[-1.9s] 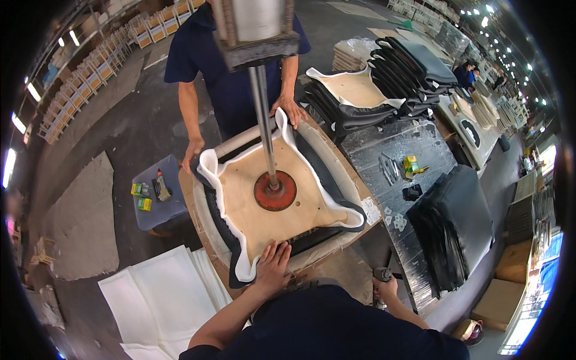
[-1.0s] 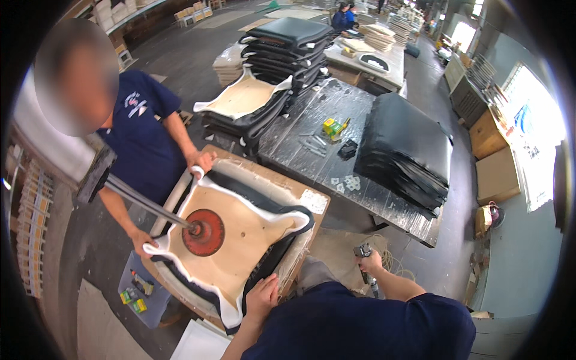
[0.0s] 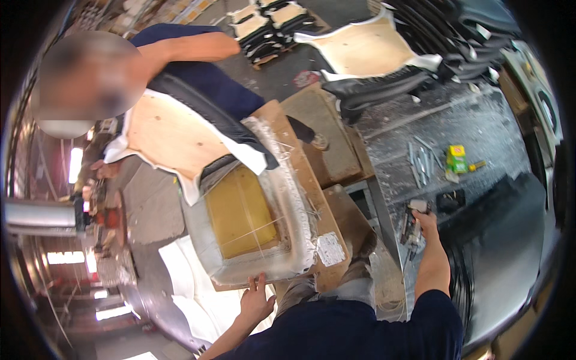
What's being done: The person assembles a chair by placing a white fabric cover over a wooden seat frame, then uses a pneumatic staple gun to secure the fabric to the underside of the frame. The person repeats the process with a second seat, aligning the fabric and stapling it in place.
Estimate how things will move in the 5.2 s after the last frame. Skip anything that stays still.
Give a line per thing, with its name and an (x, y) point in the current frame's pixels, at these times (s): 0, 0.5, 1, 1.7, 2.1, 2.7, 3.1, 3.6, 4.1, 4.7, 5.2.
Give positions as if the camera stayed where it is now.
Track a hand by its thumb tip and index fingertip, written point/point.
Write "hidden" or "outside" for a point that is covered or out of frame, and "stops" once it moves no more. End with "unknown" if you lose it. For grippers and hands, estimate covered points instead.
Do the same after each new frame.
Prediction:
black vinyl cover sheet: (504, 252) (504, 252) (504, 252) (504, 252) (504, 252) (507, 261) (510, 260) (500, 262) stops
left hand: (274, 299)/(259, 274) (289, 262)/(283, 242) (319, 260)/(325, 250) (314, 253)/(318, 244) (315, 247)/(319, 240) (312, 250)/(318, 243) (310, 253)/(314, 248) (311, 256)/(315, 250) (309, 257)/(313, 251) (317, 242)/(323, 234) (312, 239)/(318, 230)
right hand: (410, 209)/(414, 206) (421, 223)/(428, 222) (402, 301)/(401, 300) (470, 304)/(472, 303) (468, 303)/(471, 301) (477, 303)/(475, 301) (482, 304)/(477, 307) (459, 314)/(453, 314) (453, 311)/(450, 314) (457, 299)/(453, 297) (454, 280)/(449, 278)

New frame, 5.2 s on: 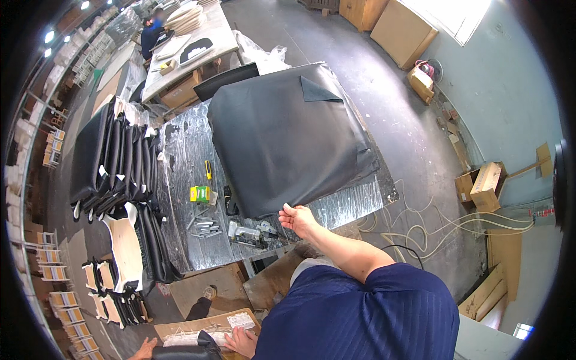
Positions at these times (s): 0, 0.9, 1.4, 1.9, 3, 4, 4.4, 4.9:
black vinyl cover sheet: (284, 139) (267, 139) (222, 125) (250, 198) (200, 261) outside outside outside
square seat mold on wooden base: (212, 344) (212, 344) (212, 344) outside outside outside outside outside
left hand: (246, 329)/(238, 324) (249, 329)/(242, 325) (239, 331)/(231, 330) (243, 327)/(234, 325) (283, 353)/(270, 358) outside outside outside
right hand: (283, 202)/(282, 207) (292, 169)/(293, 173) (235, 76)/(243, 85) (187, 90)/(188, 80) (134, 250)/(133, 252) outside outside outside

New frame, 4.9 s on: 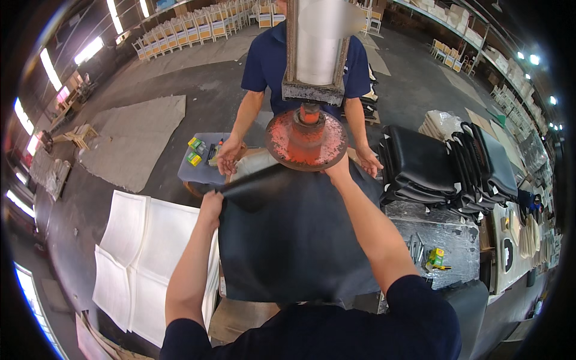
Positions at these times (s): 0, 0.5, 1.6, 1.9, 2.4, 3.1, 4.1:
black vinyl cover sheet: (292, 234) (303, 223) (295, 220) (277, 228) (274, 210) stops
wooden seat board with white foam padding: (124, 225) (124, 225) (124, 225) (124, 225) (124, 225) (124, 225) (147, 252)
left hand: (222, 190)/(227, 190) (223, 238)/(219, 236) (221, 255)/(221, 260) (226, 249)/(225, 253) (201, 280)/(205, 283) (126, 266)/(132, 272) (158, 291)/(165, 295)
right hand: (313, 147)/(313, 154) (381, 220)/(382, 217) (377, 245)/(380, 244) (307, 244)/(308, 238) (258, 272)/(260, 265) (268, 285)/(273, 278) (266, 277)/(277, 272)

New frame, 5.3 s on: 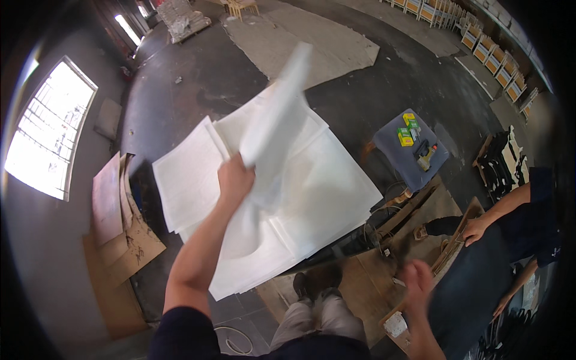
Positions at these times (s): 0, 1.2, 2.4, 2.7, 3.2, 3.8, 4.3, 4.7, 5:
wooden seat board with white foam padding: (275, 130) (377, 134) (441, 272) (462, 282) (472, 292) (482, 293) (477, 305) (466, 300) (462, 299)
left hand: (250, 173)/(245, 161) (295, 294)/(329, 253) (358, 173)/(393, 173) (414, 267)/(411, 265) (433, 280)/(426, 279) (458, 273)/(452, 277) (460, 277)/(457, 278) (440, 279)/(434, 275) (434, 281)/(430, 274)
right hand: (407, 267)/(406, 260) (357, 214)/(338, 203) (476, 342)/(477, 322) (478, 351)/(483, 333) (486, 349)/(487, 333) (487, 349)/(486, 335) (485, 347)/(480, 336) (462, 350)/(463, 343) (458, 349)/(460, 342)

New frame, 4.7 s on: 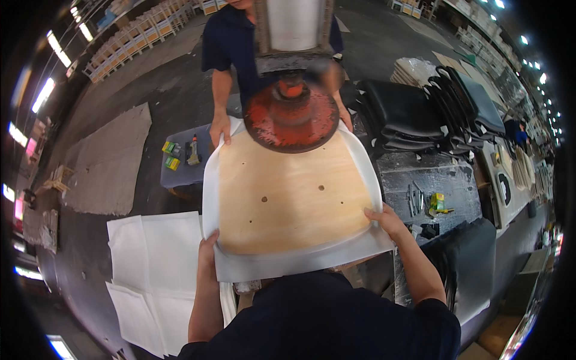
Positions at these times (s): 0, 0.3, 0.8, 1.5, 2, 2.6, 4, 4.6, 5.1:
left hand: (216, 231)/(222, 228) (220, 234)/(223, 229) (229, 235)/(223, 228) (247, 242)/(224, 232) (212, 227)/(219, 232) (218, 232)/(220, 233) (218, 228)/(221, 235) stops
right hand: (362, 211)/(360, 203) (360, 214)/(360, 205) (360, 216)/(368, 206) (363, 215)/(372, 205) (369, 211)/(380, 206) (369, 201)/(368, 199) (371, 198)/(374, 197) (377, 199)/(377, 200) (378, 199)/(377, 202)

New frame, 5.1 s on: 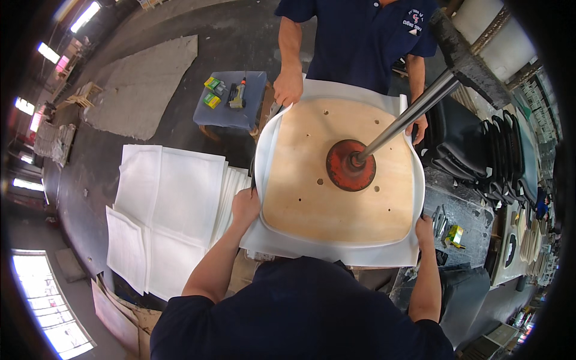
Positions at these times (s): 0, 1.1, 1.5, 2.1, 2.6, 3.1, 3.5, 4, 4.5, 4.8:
black vinyl cover sheet: hidden (410, 192) (404, 183) (411, 186) (411, 186) (411, 186) (411, 186) (316, 241) (324, 240) (322, 239)
left hand: (255, 186)/(256, 195) (260, 183)/(253, 196) (260, 182)/(251, 195) (305, 200)/(311, 175) (312, 188)/(318, 171) (282, 230)/(289, 239) (296, 225)/(304, 237) (297, 221)/(296, 244) (299, 222)/(299, 244) (276, 213)/(280, 228)
right hand: (417, 214)/(414, 216) (409, 210)/(410, 222) (409, 210)/(411, 223) (358, 196)/(368, 179) (370, 188)/(374, 179) (357, 250)/(348, 251) (355, 239)/(344, 245) (352, 234)/(338, 249) (359, 236)/(345, 248) (385, 241)/(372, 244)

